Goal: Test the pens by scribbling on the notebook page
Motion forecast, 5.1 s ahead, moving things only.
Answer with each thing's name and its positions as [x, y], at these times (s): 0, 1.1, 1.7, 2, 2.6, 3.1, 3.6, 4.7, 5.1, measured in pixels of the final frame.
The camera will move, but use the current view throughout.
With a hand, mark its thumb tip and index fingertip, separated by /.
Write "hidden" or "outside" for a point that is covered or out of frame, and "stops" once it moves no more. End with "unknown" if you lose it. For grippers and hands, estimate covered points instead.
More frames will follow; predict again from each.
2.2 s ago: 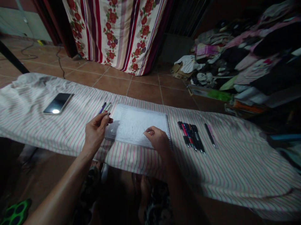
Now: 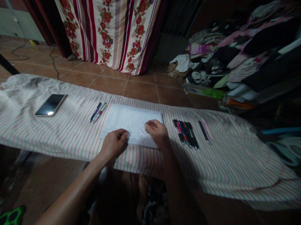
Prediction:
left hand: [127, 134]/[129, 134] [126, 130]/[127, 129] [127, 130]/[128, 129] stops
right hand: [146, 126]/[147, 125] [137, 124]/[137, 122] [134, 124]/[134, 122] [133, 125]/[133, 123] [132, 125]/[133, 123] [131, 125]/[132, 123] [130, 125]/[131, 124] [129, 129]/[129, 125] [130, 128]/[129, 125]

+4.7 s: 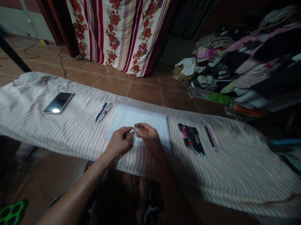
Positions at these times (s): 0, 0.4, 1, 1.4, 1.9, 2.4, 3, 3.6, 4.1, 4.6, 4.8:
right hand: [135, 130]/[135, 126] [136, 130]/[134, 127] [136, 131]/[135, 124] [149, 128]/[148, 126] [147, 133]/[146, 131] [148, 124]/[145, 122] [143, 125]/[143, 124] [142, 125]/[142, 124] [141, 126]/[141, 124] [140, 126]/[140, 125] [140, 127]/[139, 125]

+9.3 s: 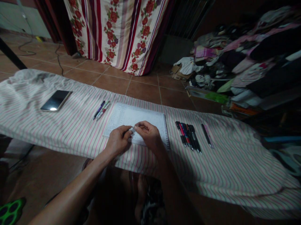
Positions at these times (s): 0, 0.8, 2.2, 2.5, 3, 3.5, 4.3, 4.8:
right hand: [135, 128]/[136, 128] [135, 128]/[133, 127] [134, 127]/[135, 129] [137, 129]/[134, 126] [136, 130]/[135, 130] [136, 127]/[142, 136] [137, 129]/[134, 127] [136, 129]/[136, 131]

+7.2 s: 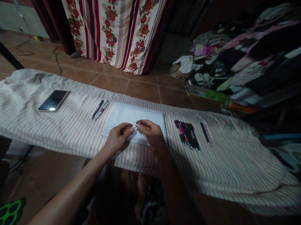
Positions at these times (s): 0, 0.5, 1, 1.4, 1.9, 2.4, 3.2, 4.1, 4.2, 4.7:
clear pen with black grip: [130, 129] [130, 130] [130, 130] [131, 129] [131, 129] [131, 129] [131, 129] [134, 129] [134, 129] [138, 128]
left hand: [134, 129]/[133, 127] [133, 132]/[134, 132] [132, 131]/[132, 128] [134, 131]/[133, 129] [131, 131]/[132, 128] [130, 131]/[131, 127] [132, 131]/[133, 128] [135, 131]/[136, 132] [134, 131]/[135, 131] [139, 129]/[140, 127]
right hand: [138, 125]/[137, 123] [140, 124]/[139, 122] [139, 121]/[140, 123] [141, 122]/[139, 120] [140, 121]/[138, 121] [140, 121]/[139, 121] [140, 121]/[138, 121] [142, 121]/[140, 120] [142, 120]/[140, 120] [148, 121]/[145, 120]

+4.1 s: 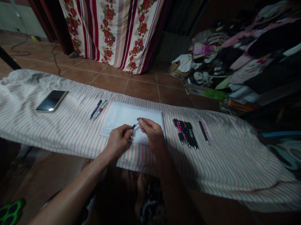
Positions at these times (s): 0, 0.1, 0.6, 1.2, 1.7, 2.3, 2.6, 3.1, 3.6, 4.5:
clear pen with black grip: [132, 128] [132, 128] [136, 127] [136, 127] [133, 125] [136, 126] [136, 125] [136, 124] [138, 125] [150, 121]
left hand: [133, 131]/[134, 131] [132, 131]/[133, 130] [136, 128]/[137, 126] [135, 131]/[135, 135] [133, 127]/[134, 133] [132, 129]/[133, 135] [131, 132]/[132, 126] [131, 133]/[133, 126] [133, 134]/[134, 128] [129, 136]/[133, 133]
right hand: [140, 120]/[138, 119] [140, 120]/[138, 119] [145, 120]/[143, 119] [148, 118]/[146, 118] [139, 126]/[136, 117] [143, 124]/[138, 117] [145, 122]/[139, 116] [142, 122]/[139, 116] [142, 124]/[139, 116] [147, 120]/[146, 116]

